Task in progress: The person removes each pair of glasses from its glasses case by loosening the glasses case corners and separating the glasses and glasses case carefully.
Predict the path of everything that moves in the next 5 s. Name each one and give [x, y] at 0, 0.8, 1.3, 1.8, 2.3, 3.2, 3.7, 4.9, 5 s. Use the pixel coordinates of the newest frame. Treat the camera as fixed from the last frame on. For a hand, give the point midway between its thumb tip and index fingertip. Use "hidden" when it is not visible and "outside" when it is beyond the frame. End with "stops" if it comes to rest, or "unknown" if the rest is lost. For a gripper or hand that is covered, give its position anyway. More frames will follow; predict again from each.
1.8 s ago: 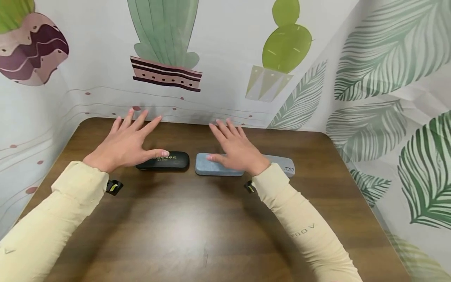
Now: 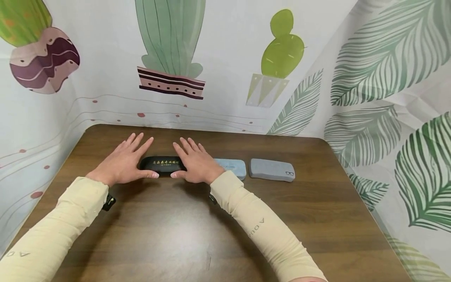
right hand: [173, 158] [173, 164] [174, 165] [175, 168] [177, 170] [177, 168] stops

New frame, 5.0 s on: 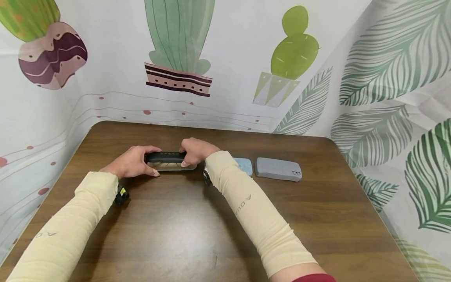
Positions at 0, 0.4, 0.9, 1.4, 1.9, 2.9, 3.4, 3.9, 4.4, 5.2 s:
right hand: [184, 164] [183, 162] [182, 158] [181, 151] [181, 148] [168, 156] [168, 165] [174, 163] stops

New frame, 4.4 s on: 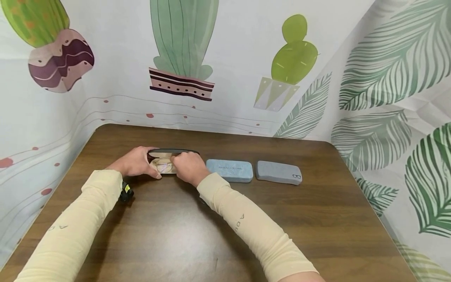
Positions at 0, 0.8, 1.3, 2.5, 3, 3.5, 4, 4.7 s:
thin metal-framed glasses: [172, 165] [171, 163] [170, 161] [168, 158] [168, 154] [170, 152] [170, 157] [171, 165]
right hand: [178, 165] [178, 164] [176, 163] [175, 159] [176, 154] [176, 150] [179, 154] [178, 161]

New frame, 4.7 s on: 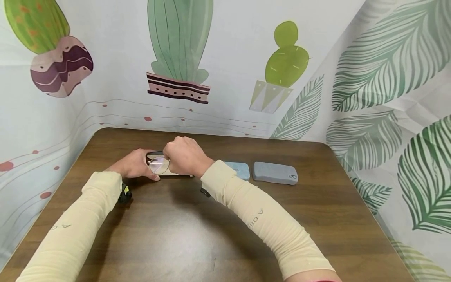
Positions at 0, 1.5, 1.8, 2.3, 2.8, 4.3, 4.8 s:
thin metal-framed glasses: [168, 164] [166, 184] [166, 187] [165, 190] [164, 196] [162, 206] [161, 207]
right hand: [176, 162] [173, 174] [171, 181] [170, 187] [168, 192] [165, 203] [166, 203]

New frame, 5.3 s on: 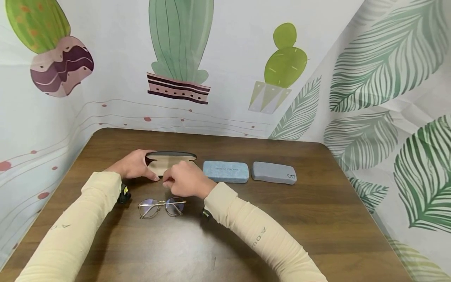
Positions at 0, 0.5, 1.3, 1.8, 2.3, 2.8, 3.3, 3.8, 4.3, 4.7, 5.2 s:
right hand: [168, 185] [177, 155] [186, 154] [183, 156] [177, 154] [177, 159] [178, 162] [177, 164] stops

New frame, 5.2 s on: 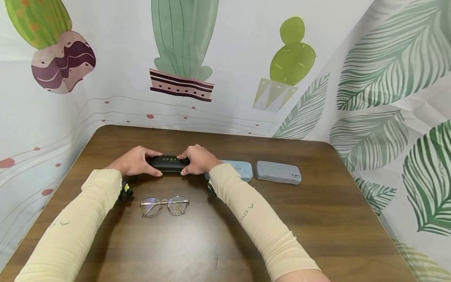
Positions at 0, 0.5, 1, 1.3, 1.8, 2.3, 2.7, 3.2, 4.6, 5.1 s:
black glasses case: [171, 164] [170, 165] [170, 165] [171, 164] [172, 157] [172, 156] [172, 157] stops
left hand: [164, 165] [163, 165] [163, 167] [164, 166] [164, 159] [164, 157] [163, 156] [173, 154] [215, 167] [218, 169]
right hand: [180, 166] [179, 167] [180, 168] [180, 166] [180, 160] [180, 158] [179, 159] [186, 162] [226, 169] [238, 171]

